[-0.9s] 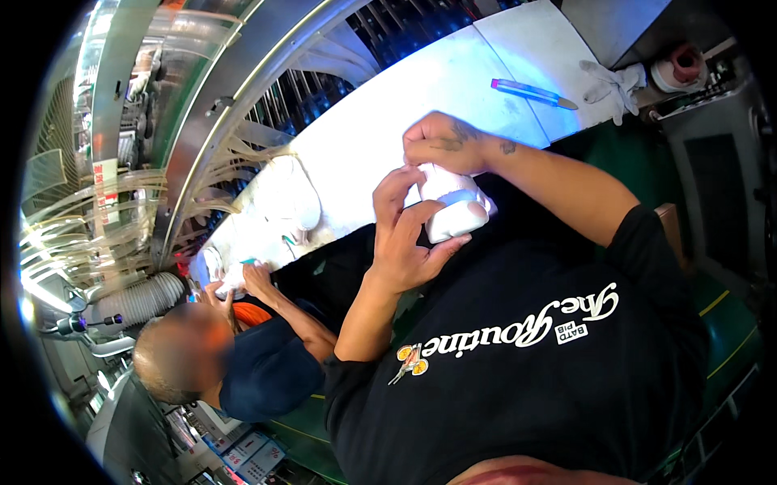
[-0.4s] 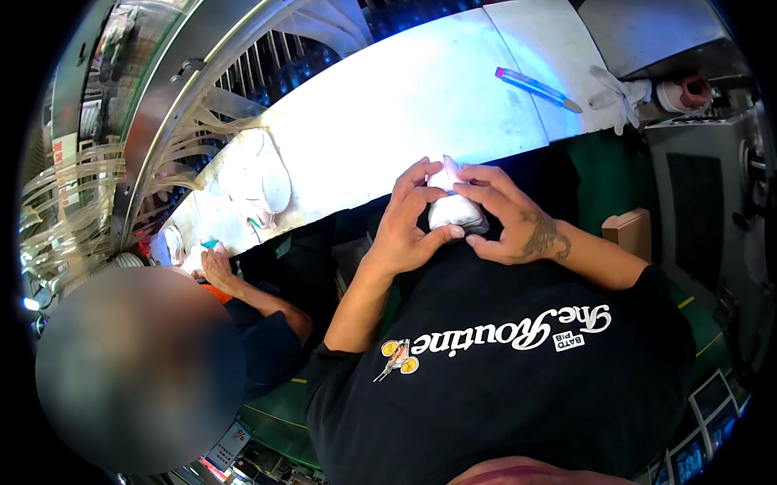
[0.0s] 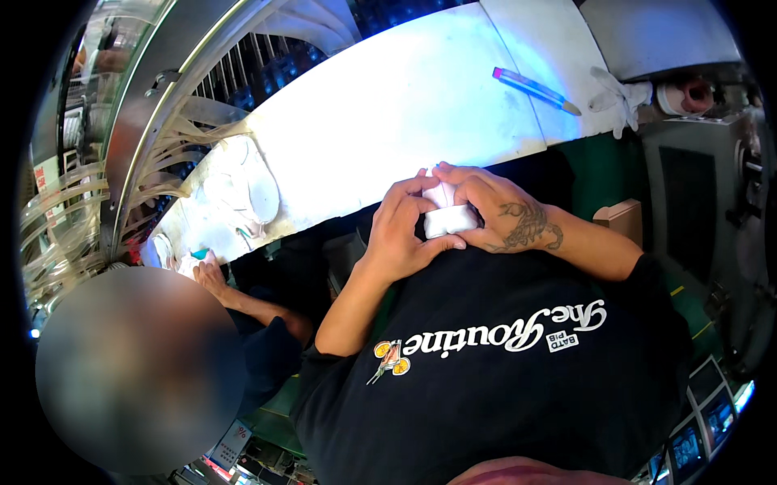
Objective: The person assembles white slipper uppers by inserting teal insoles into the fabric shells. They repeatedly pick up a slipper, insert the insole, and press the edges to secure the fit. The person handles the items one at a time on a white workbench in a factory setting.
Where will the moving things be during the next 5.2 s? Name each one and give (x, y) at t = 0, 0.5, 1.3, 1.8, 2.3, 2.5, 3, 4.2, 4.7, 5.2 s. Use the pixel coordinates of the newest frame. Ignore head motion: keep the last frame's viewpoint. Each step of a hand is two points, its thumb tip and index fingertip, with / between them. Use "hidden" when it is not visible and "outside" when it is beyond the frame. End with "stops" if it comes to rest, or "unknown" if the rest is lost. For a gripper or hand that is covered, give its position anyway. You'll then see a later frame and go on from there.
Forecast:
white sneaker with teal insert: (448, 209) (442, 198) (438, 203) (439, 202) (409, 205) (382, 217) (385, 217) (380, 213) (358, 214) (363, 207)
left hand: (460, 242)/(434, 209) (455, 217)/(417, 180) (454, 234)/(424, 177) (461, 234)/(440, 175) (426, 239)/(377, 185) (398, 248)/(369, 195) (407, 258)/(372, 199) (392, 248)/(376, 205) (376, 237)/(348, 210) (370, 236)/(347, 213)
right hand: (454, 237)/(450, 191) (447, 229)/(446, 169) (468, 246)/(414, 131) (451, 236)/(424, 126) (456, 218)/(433, 140) (422, 239)/(395, 198) (414, 232)/(403, 204) (409, 223)/(406, 187) (391, 218)/(389, 194) (398, 214)/(384, 159)

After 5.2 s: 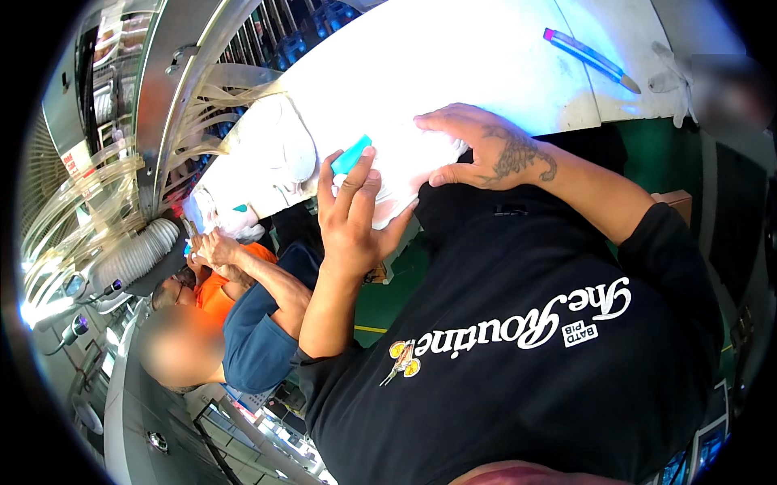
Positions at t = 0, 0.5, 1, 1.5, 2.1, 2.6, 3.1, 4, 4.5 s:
white sneaker with teal insert: (396, 170) (403, 169) (406, 167) (407, 163) (459, 154) (463, 86) (464, 88) (471, 105) (478, 102)
pen-like tool with red cap: (591, 59) (591, 59) (591, 59) (591, 59) (591, 59) (561, 32) (523, 76) (495, 99) (569, 64)
left hand: (402, 200)/(377, 177) (407, 201)/(383, 178) (413, 205)/(392, 179) (421, 199)/(401, 171) (483, 179)/(420, 103) (456, 118)/(445, 55) (477, 120)/(449, 52) (462, 128)/(460, 86) (476, 132)/(465, 78)
right hand: (433, 179)/(420, 119) (425, 180)/(422, 125) (421, 181)/(419, 122) (417, 179)/(426, 114) (488, 152)/(475, 101) (537, 34)/(543, 31) (518, 26)/(524, 58) (476, 126)/(485, 54) (538, 20)/(540, 38)

